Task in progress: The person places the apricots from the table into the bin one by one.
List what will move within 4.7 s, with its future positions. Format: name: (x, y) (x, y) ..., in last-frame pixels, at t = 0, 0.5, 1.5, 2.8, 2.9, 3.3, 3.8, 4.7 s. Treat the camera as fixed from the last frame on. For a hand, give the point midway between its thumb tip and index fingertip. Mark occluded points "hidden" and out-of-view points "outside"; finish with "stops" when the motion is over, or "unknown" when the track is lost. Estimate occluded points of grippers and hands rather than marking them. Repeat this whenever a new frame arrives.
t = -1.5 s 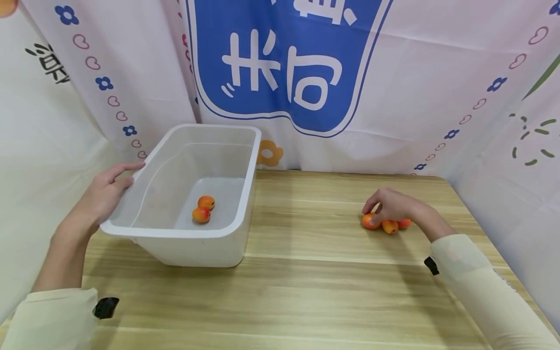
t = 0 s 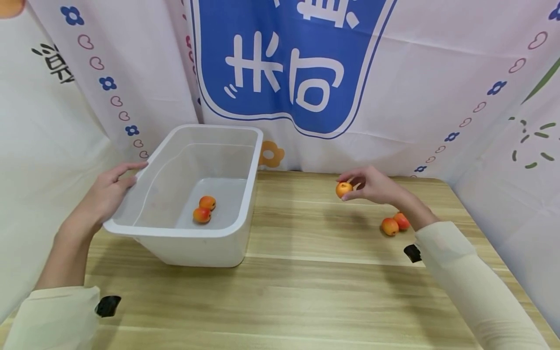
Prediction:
orange-red apricot: (344, 191) (330, 180) (298, 160) (248, 151) (246, 151) (236, 155) (223, 159) (211, 161)
right hand: (331, 191) (320, 180) (287, 159) (239, 149) (237, 149) (224, 152) (212, 157) (201, 160)

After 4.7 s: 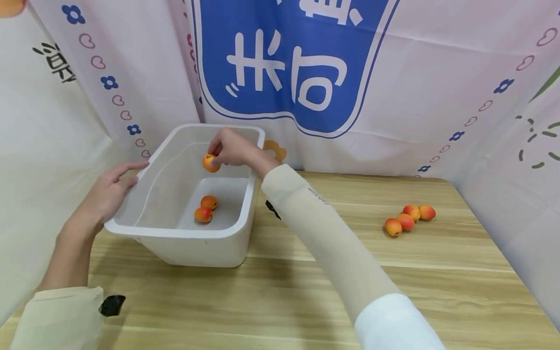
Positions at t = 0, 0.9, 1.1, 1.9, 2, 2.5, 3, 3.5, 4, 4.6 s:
orange-red apricot: (211, 162) (216, 171) (216, 170) (225, 178) stops
right hand: (202, 160) (206, 168) (207, 168) (200, 169) (202, 170) (227, 179) (275, 184) (330, 182) (378, 190) (405, 198)

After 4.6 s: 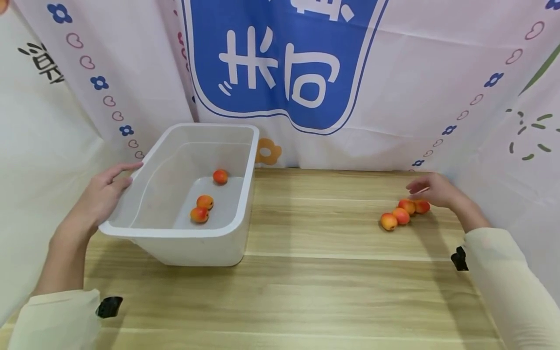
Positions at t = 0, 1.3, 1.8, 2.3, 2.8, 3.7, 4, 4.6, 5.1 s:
orange-red apricot: (422, 206) (421, 197) (406, 189) (386, 185) (370, 186) (325, 165) (312, 158) (281, 149) (252, 152)
right hand: (400, 193) (410, 195) (394, 188) (373, 185) (356, 186) (314, 165) (301, 159) (272, 149) (243, 151)

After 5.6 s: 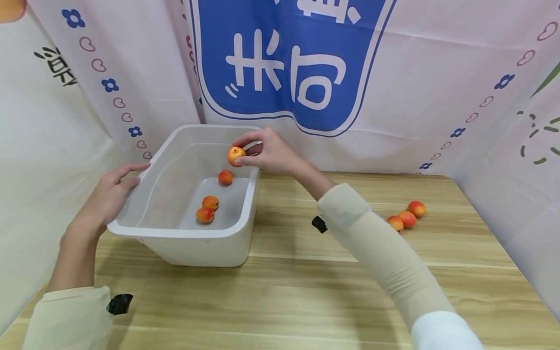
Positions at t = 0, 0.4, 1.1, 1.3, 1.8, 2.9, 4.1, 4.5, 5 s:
orange-red apricot: (236, 156) (231, 157) (218, 160) (217, 163) (213, 168) (221, 181) (221, 193) stops
right hand: (227, 155) (221, 156) (207, 161) (206, 162) (202, 165) (211, 178) (207, 173) (209, 172) (235, 175)

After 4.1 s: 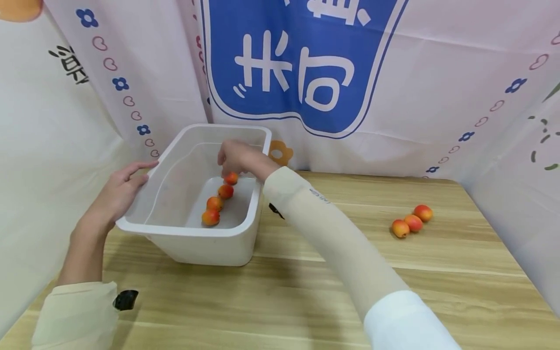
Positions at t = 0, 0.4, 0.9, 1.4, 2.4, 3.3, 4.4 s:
right hand: (214, 172) (216, 171) (242, 175) (310, 167) (391, 193) (416, 206) (412, 202)

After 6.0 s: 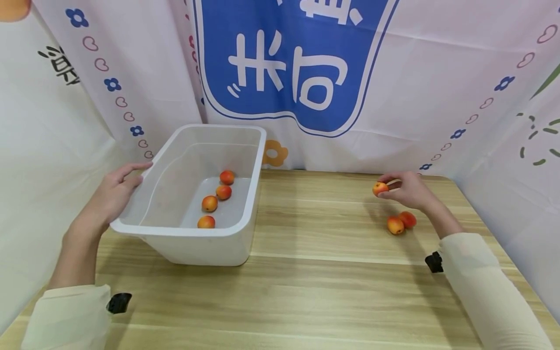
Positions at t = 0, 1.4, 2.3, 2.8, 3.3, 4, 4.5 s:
orange-red apricot: (381, 190) (349, 178) (333, 172) (320, 167) (307, 158) (285, 147) (261, 135)
right hand: (370, 189) (338, 178) (321, 173) (309, 167) (297, 160) (275, 147) (248, 134)

